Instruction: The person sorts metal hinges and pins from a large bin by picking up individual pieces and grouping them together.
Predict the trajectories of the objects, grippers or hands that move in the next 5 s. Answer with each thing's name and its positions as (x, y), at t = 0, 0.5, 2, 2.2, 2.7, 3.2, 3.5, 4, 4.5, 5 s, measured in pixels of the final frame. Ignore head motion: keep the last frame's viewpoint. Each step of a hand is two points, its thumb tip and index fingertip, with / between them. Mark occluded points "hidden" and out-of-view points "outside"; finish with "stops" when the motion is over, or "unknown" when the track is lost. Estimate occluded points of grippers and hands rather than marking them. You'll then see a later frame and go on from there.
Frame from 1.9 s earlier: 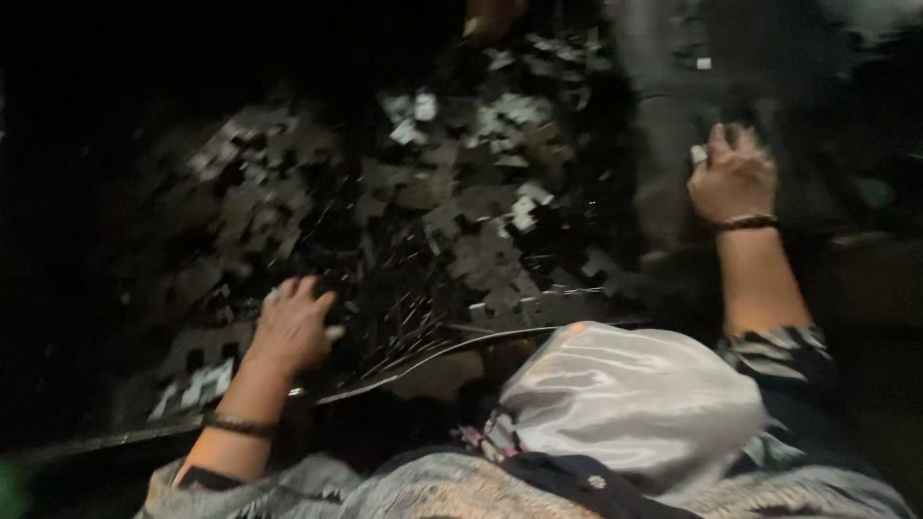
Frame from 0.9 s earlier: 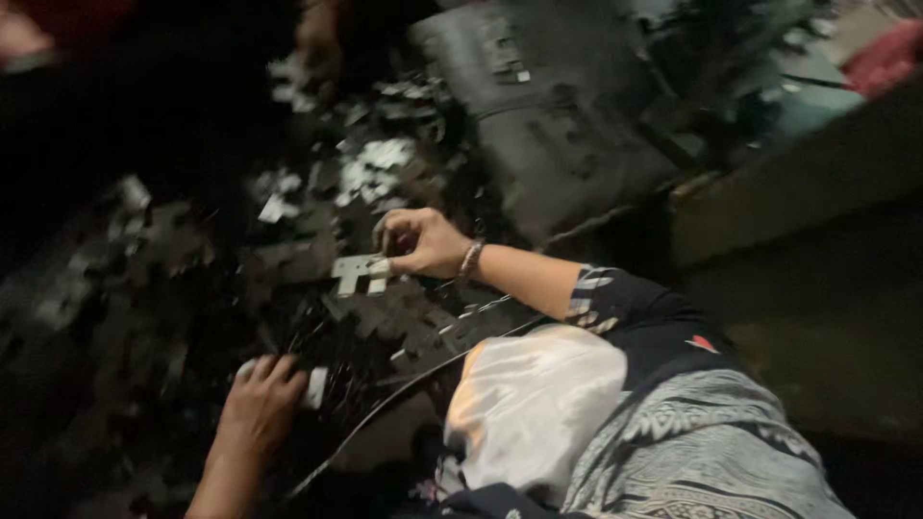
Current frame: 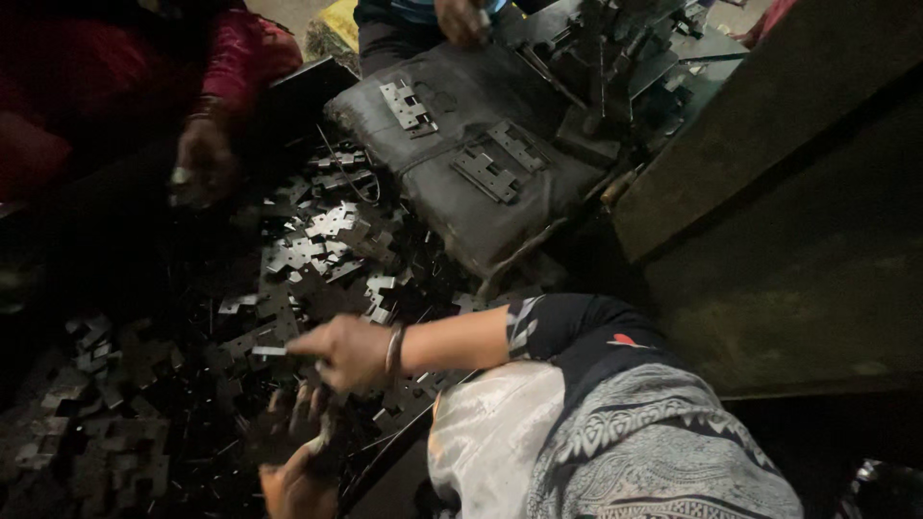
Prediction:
U-shaped wire rake: hidden hidden hidden hidden hidden hidden hidden outside (176, 362) (84, 437)
notched steel hinge leaf: (278, 350) (310, 431) (493, 163) (493, 163) hidden hidden hidden hidden hidden hidden
notched steel hinge leaf: (286, 430) (303, 438) (487, 167) (487, 167) hidden hidden hidden hidden hidden hidden
paired steel hinge: hidden hidden (336, 292) (288, 446) (462, 153) (425, 87) hidden hidden hidden hidden
left hand: (289, 422)/(277, 393) (265, 422)/(307, 398) (257, 435)/(275, 417) (268, 430)/(295, 408) (256, 469)/(238, 450) outside outside outside (224, 436)/(210, 414) outside
right hand: (326, 367)/(293, 349) (346, 461)/(307, 442) (359, 327)/(346, 313) (333, 451)/(291, 426) (466, 169)/(454, 147) (458, 103)/(444, 93) (415, 275)/(380, 279) (391, 284)/(355, 296) (308, 372)/(275, 342) (134, 442)/(117, 401)

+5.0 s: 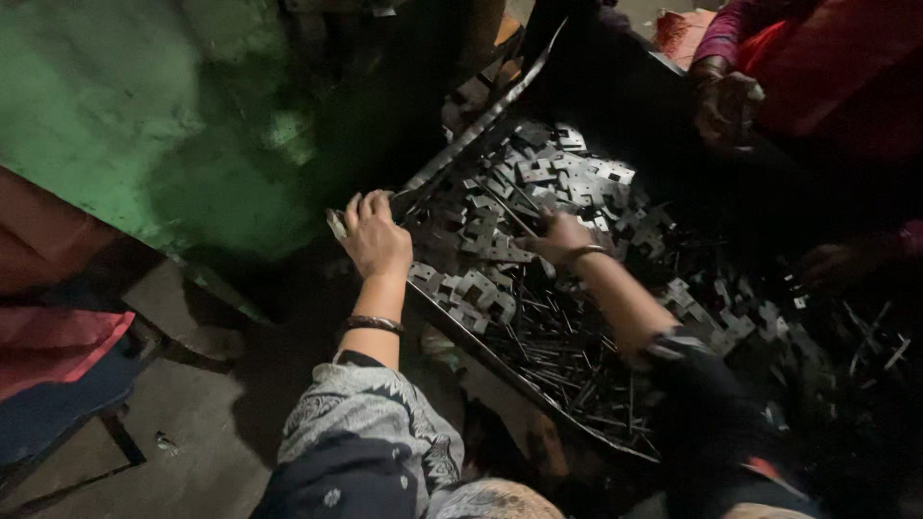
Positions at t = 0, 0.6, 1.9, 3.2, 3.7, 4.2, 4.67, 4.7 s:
U-shaped wire rake: (516, 211) (515, 278) (620, 351) (841, 382) (705, 347) (558, 308) stops
notched steel hinge leaf: hidden hidden hidden hidden hidden (730, 398) (817, 432) (821, 435)
notched steel hinge leaf: hidden hidden hidden hidden hidden (667, 338) (891, 398) (911, 406)
left hand: (386, 223)/(386, 198) (394, 223)/(399, 198) (372, 216)/(379, 191) (334, 180)/(316, 161) (569, 306)/(581, 280) (554, 326)/(570, 316) (610, 328)/(630, 294) (614, 341)/(639, 306)
right hand: (519, 245)/(539, 221) (584, 334)/(584, 278) (653, 407)/(639, 333) (731, 421)/(766, 367) (623, 321)/(616, 282) (649, 433)/(642, 368) (714, 415)/(719, 398) (719, 419)/(726, 404)

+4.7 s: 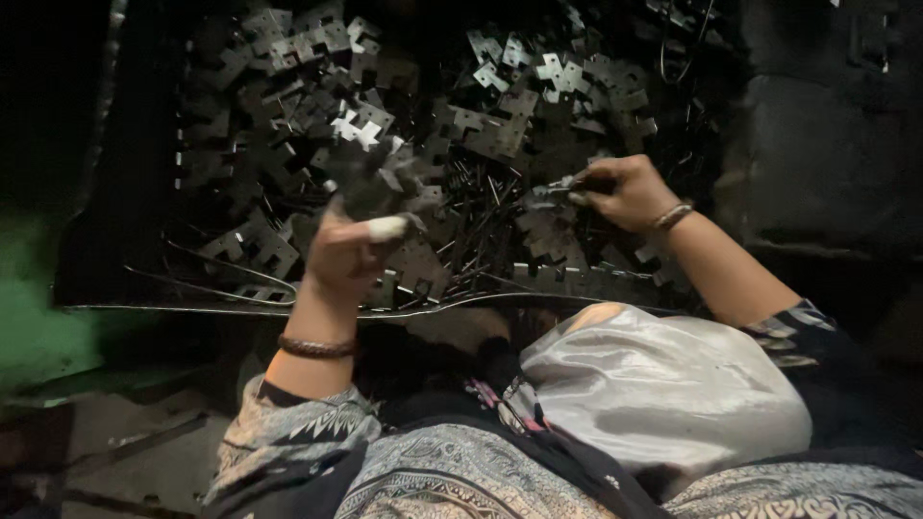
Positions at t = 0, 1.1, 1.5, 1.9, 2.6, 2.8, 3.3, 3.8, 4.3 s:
notched steel hinge leaf: (560, 189) (520, 187) (881, 106) (844, 132) (844, 132) (844, 132) (844, 132) hidden hidden
notched steel hinge leaf: (372, 190) (508, 204) (876, 113) (838, 135) (838, 135) (838, 135) (838, 135) hidden hidden
notched steel hinge leaf: hidden hidden hidden (540, 167) (583, 117) (587, 129) (527, 158) (467, 186) (540, 203)
notched steel hinge leaf: hidden hidden hidden (427, 215) (417, 213) (424, 214) (320, 224) (453, 234) (537, 211)
left hand: (392, 224)/(388, 174) (514, 216)/(519, 189) (426, 240)/(432, 224) (414, 207)/(419, 200) (408, 217)/(418, 196) (403, 236)/(418, 203) (286, 202)/(307, 178) (492, 246)/(491, 210) (459, 255)/(438, 223)
right hand: (576, 198)/(574, 181) (565, 210)/(556, 172) (861, 142)/(915, 78) (533, 241)/(518, 187) (630, 141)/(637, 120) (589, 159)/(584, 126) (508, 219)/(479, 214) (476, 187)/(473, 174) (569, 192)/(559, 165)

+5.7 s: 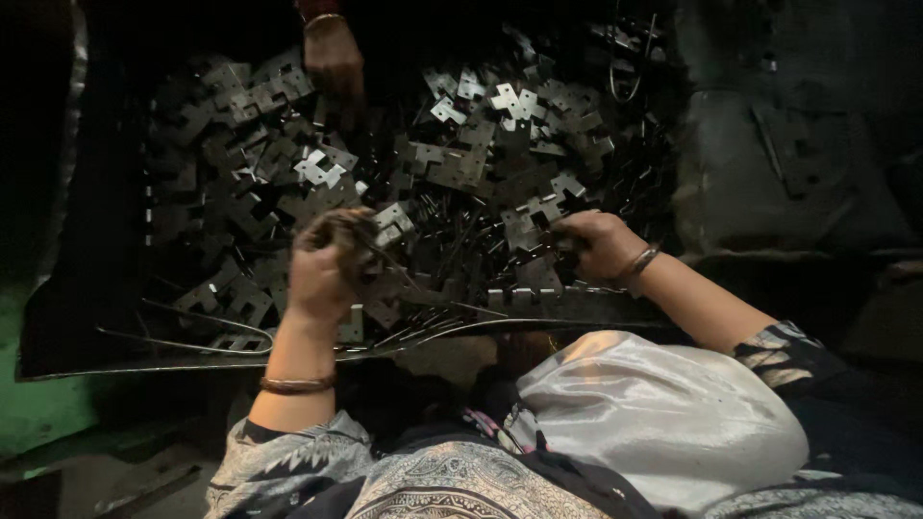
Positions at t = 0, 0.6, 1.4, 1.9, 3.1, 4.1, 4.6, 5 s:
notched steel hinge leaf: (562, 248) (604, 206) hidden hidden hidden hidden hidden hidden
notched steel hinge leaf: (361, 248) (456, 222) hidden hidden hidden hidden hidden hidden
notched steel hinge leaf: hidden hidden (461, 239) (481, 212) (793, 132) (793, 132) hidden hidden
notched steel hinge leaf: hidden hidden (423, 288) (259, 219) (782, 134) (782, 134) hidden hidden
notched steel hinge leaf: hidden hidden hidden hidden (549, 157) (570, 196) (477, 220) (776, 83)
notched steel hinge leaf: hidden hidden hidden hidden (448, 254) (477, 264) (465, 226) (771, 88)
left hand: (347, 220)/(365, 225) (473, 219)/(472, 206) (408, 280)/(418, 262) (326, 260)/(308, 222) (437, 248)/(454, 234) (475, 277)/(477, 260) (451, 201)/(485, 190) (431, 261)/(423, 236)
right hand: (572, 249)/(553, 230) (602, 178)/(593, 163) (490, 243)/(459, 233) (510, 231)/(493, 206) (560, 198)/(537, 184) (586, 188)/(582, 170) (498, 251)/(484, 198) (772, 131)/(791, 86)

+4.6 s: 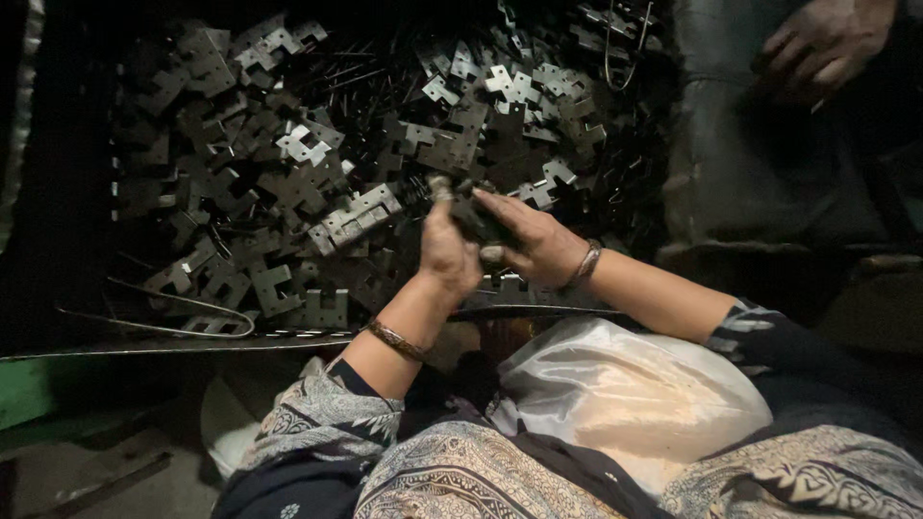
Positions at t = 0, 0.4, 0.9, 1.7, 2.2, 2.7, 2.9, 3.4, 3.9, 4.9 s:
notched steel hinge leaf: (480, 213) (770, 88) (796, 148) hidden hidden hidden hidden hidden hidden hidden
notched steel hinge leaf: (467, 219) (764, 94) (786, 150) hidden hidden hidden hidden hidden hidden hidden
notched steel hinge leaf: hidden hidden (523, 211) (560, 189) (480, 214) (787, 104) (789, 108) (795, 140) hidden hidden
notched steel hinge leaf: hidden hidden (399, 173) (450, 244) (469, 225) (781, 109) (782, 112) (785, 141) hidden hidden
notched steel hinge leaf: hidden hidden hidden hidden hidden hidden hidden (530, 250) (561, 202) (790, 87)
notched steel hinge leaf: hidden hidden hidden hidden hidden hidden hidden (338, 175) (447, 289) (783, 91)
left hand: (447, 197)/(481, 187) (424, 257)/(416, 232) (400, 175)/(400, 159) (460, 255)/(465, 242) (487, 222)/(482, 205) (392, 229)/(391, 224) (378, 224)/(380, 221) (348, 202)/(354, 158) (431, 286)/(444, 281) (372, 250)/(377, 229)
right hand: (493, 248)/(481, 194) (761, 137)/(781, 93) (536, 251)/(502, 224) (565, 199)/(574, 172) (515, 237)/(498, 206) (769, 114)/(778, 95) (781, 128)/(788, 114) (528, 260)/(535, 235) (563, 200)/(556, 185) (780, 100)/(819, 90)

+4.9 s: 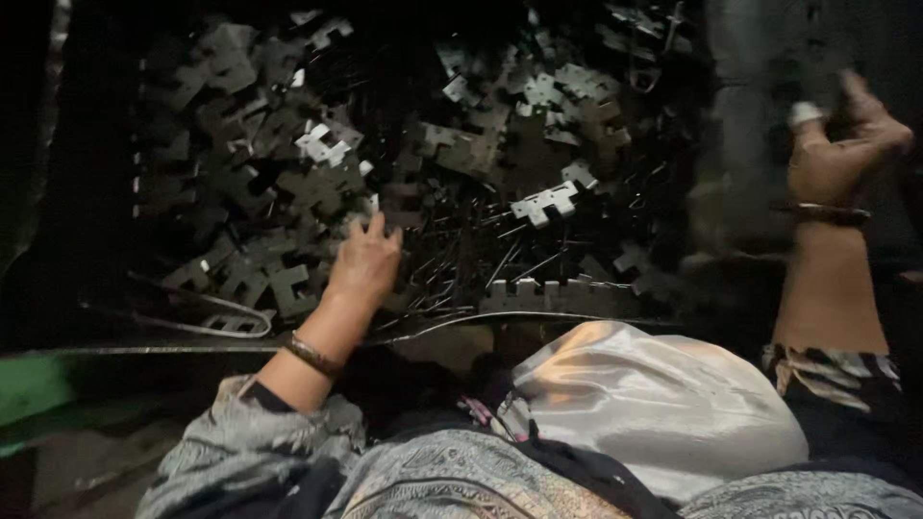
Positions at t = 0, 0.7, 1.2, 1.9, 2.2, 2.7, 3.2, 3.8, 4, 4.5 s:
notched steel hinge leaf: (822, 98) (808, 155) (808, 155) hidden hidden hidden hidden hidden hidden hidden
notched steel hinge leaf: (815, 102) (797, 157) (797, 157) hidden hidden hidden hidden hidden hidden hidden
notched steel hinge leaf: (545, 205) (539, 207) (551, 204) (500, 200) (516, 217) (823, 145) (821, 158) (821, 158) (821, 158) hidden
notched steel hinge leaf: hidden (378, 191) (445, 269) (471, 253) (509, 233) (818, 150) (810, 161) (810, 161) (810, 161) hidden
notched steel hinge leaf: hidden hidden hidden hidden hidden hidden (486, 142) (501, 132) (497, 130) (517, 171)
notched steel hinge leaf: hidden hidden hidden hidden hidden hidden (351, 188) (457, 237) (469, 240) (419, 255)
left hand: (389, 254)/(395, 233) (377, 197)/(374, 162) (427, 269)/(437, 261) (458, 230)/(480, 213) (517, 266)/(493, 221) (400, 284)/(382, 254) (314, 171)/(335, 153) (453, 249)/(449, 241) (466, 253)/(464, 235) (417, 236)/(422, 223)
right hand: (810, 110)/(852, 101) (577, 205)/(563, 195) (575, 210)/(575, 195) (522, 231)/(505, 171) (557, 230)/(536, 192) (815, 164)/(847, 111) (508, 163)/(472, 136) (517, 163)/(499, 133) (504, 159)/(489, 132) (523, 166)/(518, 145)

